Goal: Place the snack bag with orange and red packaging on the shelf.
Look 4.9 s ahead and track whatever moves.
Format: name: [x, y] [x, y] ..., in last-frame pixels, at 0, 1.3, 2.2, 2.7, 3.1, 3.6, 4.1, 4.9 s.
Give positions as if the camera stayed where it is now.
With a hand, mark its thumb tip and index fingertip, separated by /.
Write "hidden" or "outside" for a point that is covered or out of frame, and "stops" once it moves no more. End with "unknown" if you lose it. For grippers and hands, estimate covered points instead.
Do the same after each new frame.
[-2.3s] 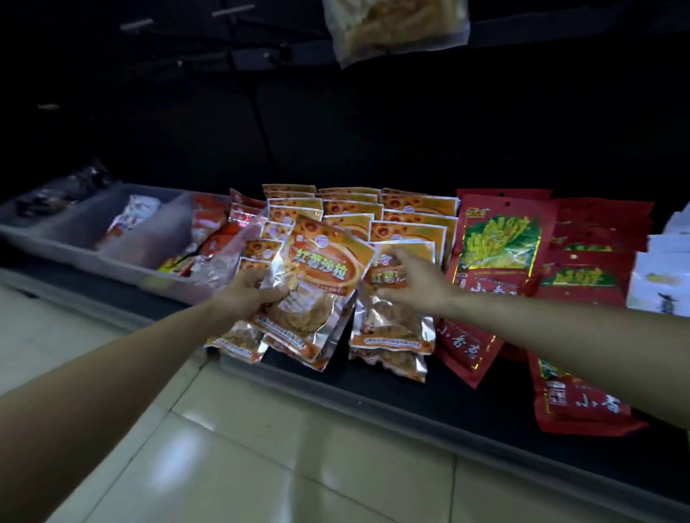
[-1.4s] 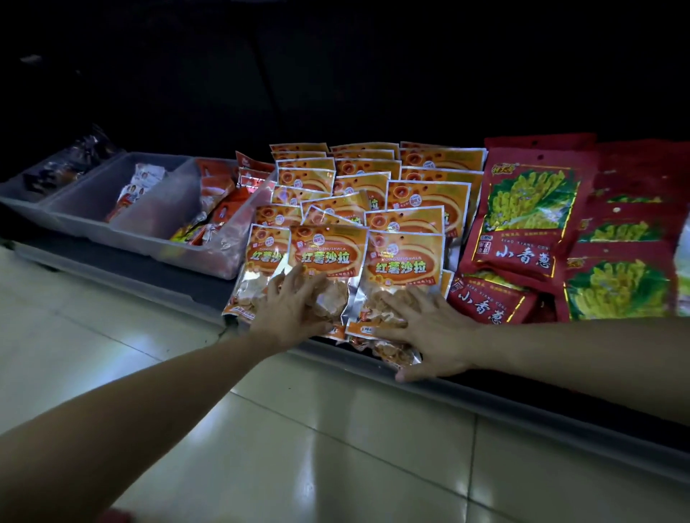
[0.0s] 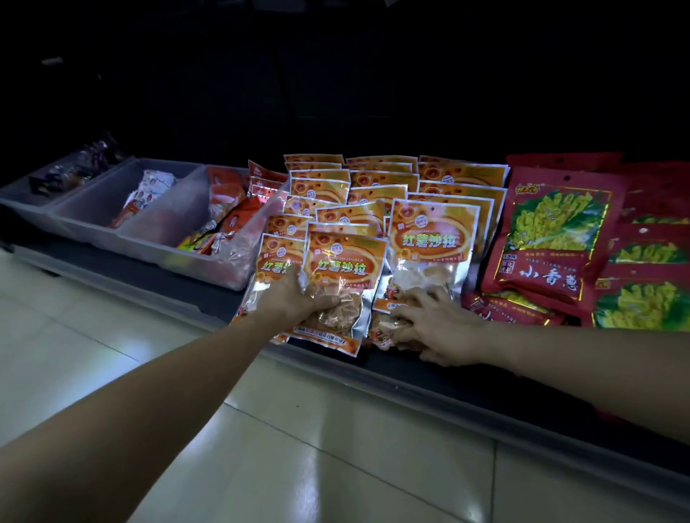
orange sweet potato snack bag: [337, 287] [331, 312] [400, 313] [400, 315] [402, 317] [400, 316] [402, 308] [402, 308]
orange sweet potato snack bag: [428, 254] [413, 273] [453, 287] [447, 276] [426, 248] [424, 242] stops
red snack bag with green picture: [554, 237] [554, 237] [554, 237] [554, 237] [554, 237] [563, 244] [586, 205] [565, 285]
left hand: [341, 299]/[304, 271] [326, 347]/[334, 294] [338, 340]/[341, 283] [388, 370]/[393, 312] [382, 357]/[393, 325] [424, 317]/[426, 306] [504, 345]/[501, 284] [506, 269]/[500, 261]
right hand: [418, 354]/[389, 335] [418, 360]/[402, 343] [407, 403]/[388, 373] [447, 302]/[456, 297] [459, 246]/[463, 253] [582, 225]/[597, 221] [619, 215]/[624, 210] [600, 304]/[606, 288]

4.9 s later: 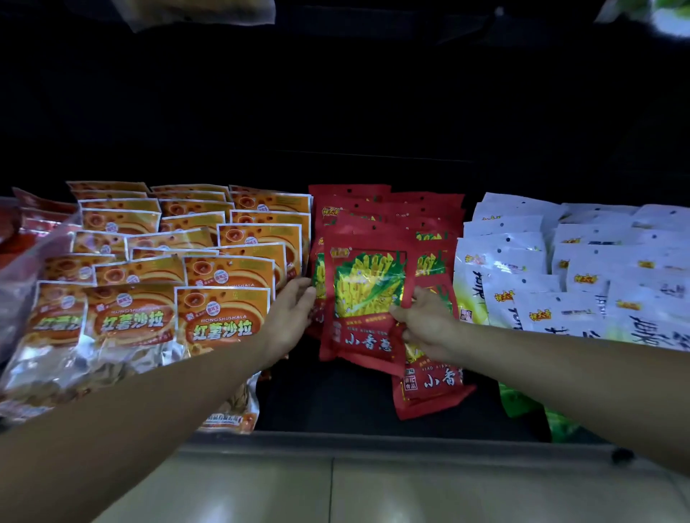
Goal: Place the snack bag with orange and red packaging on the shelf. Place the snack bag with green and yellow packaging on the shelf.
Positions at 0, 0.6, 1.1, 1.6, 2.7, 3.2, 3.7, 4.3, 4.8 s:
red snack bag with green picture: [367, 297] [351, 299] [337, 300] [331, 298] [331, 298] [331, 298] [331, 298] [331, 298] hidden
red snack bag with green picture: [429, 361] [427, 333] [426, 314] [421, 325] [410, 306] [410, 306] [410, 306] [410, 306] hidden
white and green chip bag: [563, 334] [563, 334] [563, 334] [563, 334] [562, 348] [581, 333] [585, 349] stops

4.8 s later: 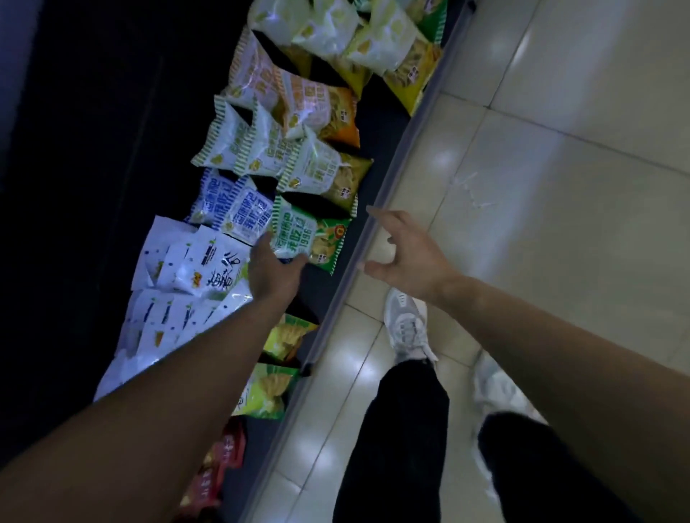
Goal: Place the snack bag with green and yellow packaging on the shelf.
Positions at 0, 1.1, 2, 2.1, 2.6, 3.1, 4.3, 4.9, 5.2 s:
green and white rice cracker bag: [308, 234] [387, 212] [517, 35] [518, 17] outside outside outside outside outside
left hand: [304, 250]/[268, 232] [308, 200]/[286, 185] [395, 92]/[372, 80] [415, 56]/[396, 38] [443, 23]/outside [407, 23]/outside outside outside outside
right hand: [359, 263]/[371, 205] [369, 213]/[383, 195] [506, 7]/outside outside outside outside outside outside outside

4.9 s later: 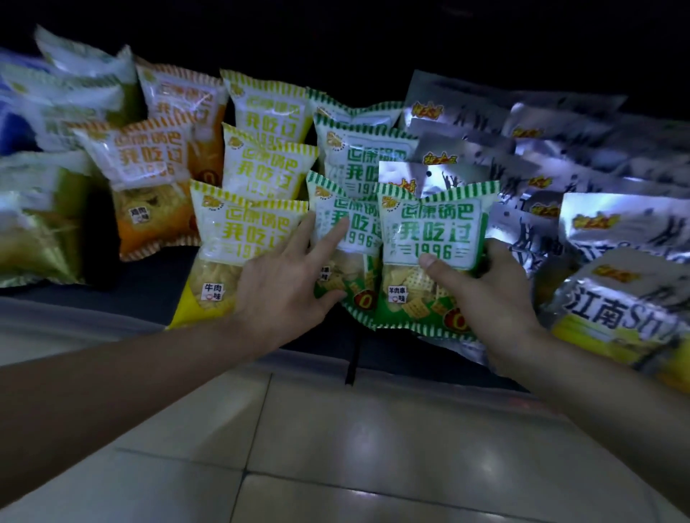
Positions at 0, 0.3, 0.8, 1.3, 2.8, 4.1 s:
green and white rice cracker bag: [430, 257] [461, 268] [395, 276] [332, 276] [346, 285] [398, 289]
green and white rice cracker bag: [347, 243] [373, 209] [367, 195] stops
yellow and white rice cracker bag: [235, 253] [235, 253] [235, 253] [235, 253] [218, 262] [293, 280]
left hand: [346, 294]/[344, 217] [344, 265]/[364, 195] [324, 249]/[335, 198] [325, 293]/[334, 214] [212, 331]/[214, 222] [608, 218]/[580, 216]
right hand: [426, 256]/[451, 237] [444, 264]/[489, 252] [387, 295]/[420, 252] [317, 295]/[351, 252] [327, 343]/[298, 288] outside/[683, 243]

